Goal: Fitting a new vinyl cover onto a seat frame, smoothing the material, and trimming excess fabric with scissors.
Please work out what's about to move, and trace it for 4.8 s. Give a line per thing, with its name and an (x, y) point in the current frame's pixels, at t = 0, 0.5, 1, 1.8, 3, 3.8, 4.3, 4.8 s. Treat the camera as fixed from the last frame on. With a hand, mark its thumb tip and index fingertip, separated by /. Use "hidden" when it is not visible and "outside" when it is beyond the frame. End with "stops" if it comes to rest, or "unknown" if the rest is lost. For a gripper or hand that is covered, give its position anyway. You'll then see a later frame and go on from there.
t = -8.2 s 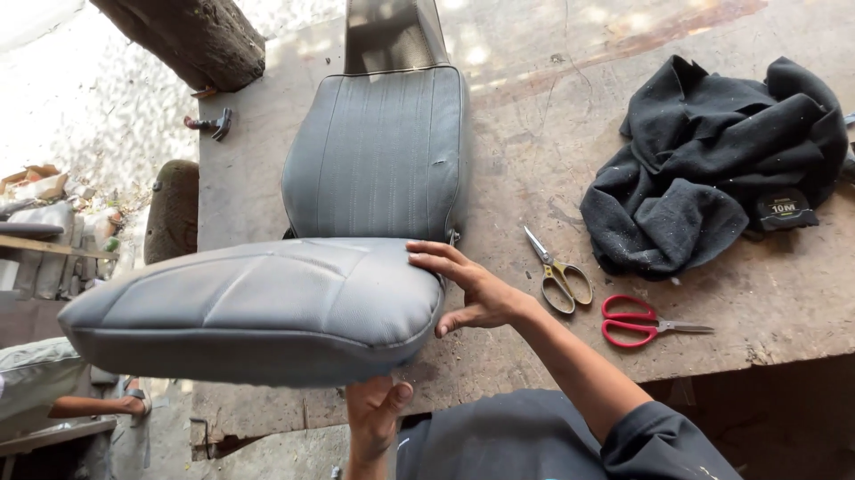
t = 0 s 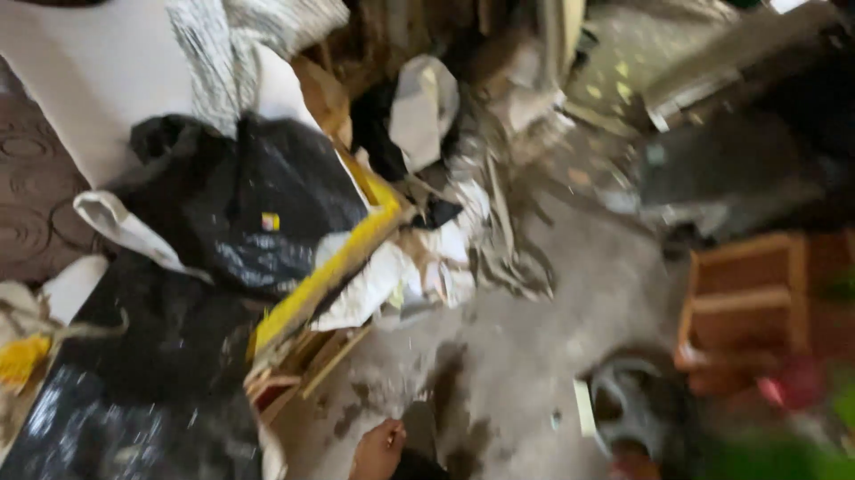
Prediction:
left hand: (400, 431)/(401, 435) (427, 167)/(425, 169) outside outside outside outside outside outside/(236, 8)

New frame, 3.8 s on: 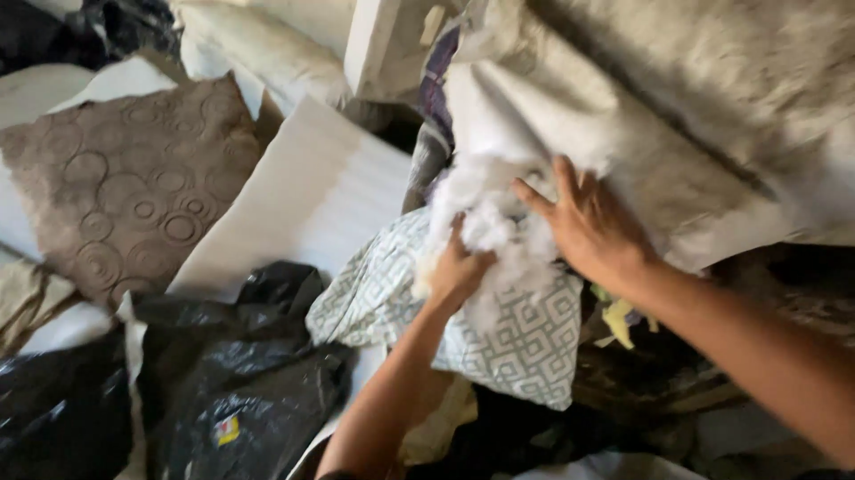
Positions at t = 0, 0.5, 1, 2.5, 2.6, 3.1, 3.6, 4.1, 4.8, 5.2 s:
white fiber stuffing wad: (492, 227) (464, 223) (474, 257) outside outside outside outside outside outside outside
large stained white sheet: (641, 120) (672, 124) (650, 136) hidden hidden hidden hidden hidden hidden hidden
left hand: (495, 252)/(464, 211) (555, 264)/(549, 222) (480, 265)/(467, 263) outside outside outside outside outside outside outside
right hand: (569, 215)/(516, 184) (556, 245)/(532, 214) (532, 271)/(515, 252) outside outside outside outside outside outside outside

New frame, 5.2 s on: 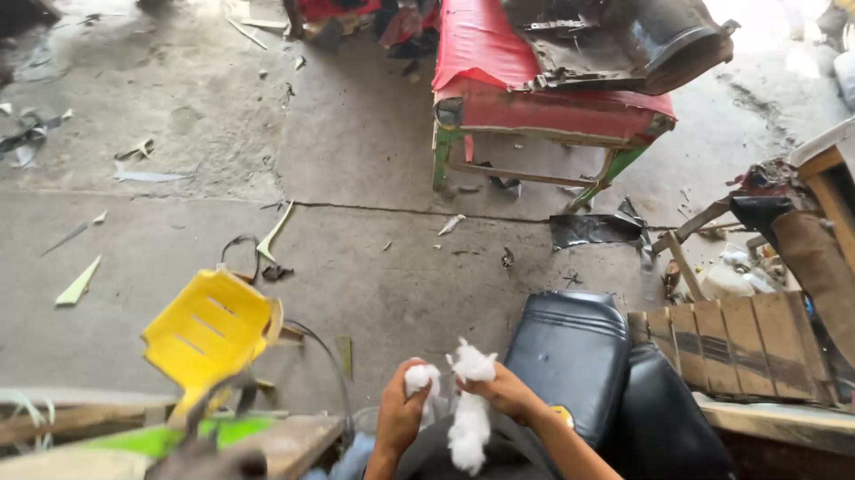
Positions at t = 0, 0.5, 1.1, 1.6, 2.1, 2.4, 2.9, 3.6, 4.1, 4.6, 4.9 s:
white fiber stuffing wad: (468, 393) (437, 134) (389, 8) outside outside outside outside outside outside hidden hidden
left hand: (428, 381)/(426, 368) (357, 180)/(364, 195) (385, 7)/outside outside outside outside outside outside outside outside outside
right hand: (456, 381)/(457, 386) (434, 124)/(433, 122) outside/(393, 16) outside outside outside outside outside outside outside outside

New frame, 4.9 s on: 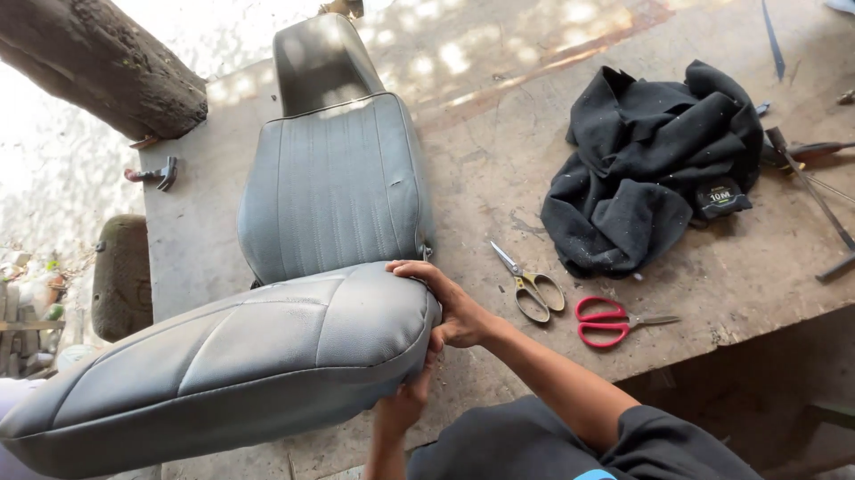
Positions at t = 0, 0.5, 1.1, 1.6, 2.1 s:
left hand: (430, 361)/(433, 346) (426, 406)/(392, 375) (431, 426)/(399, 350) (433, 383)/(426, 358) unknown
right hand: (440, 346)/(398, 272) (440, 345)/(391, 277) (420, 352)/(384, 279) (441, 338)/(419, 271) (386, 446)/(393, 383)

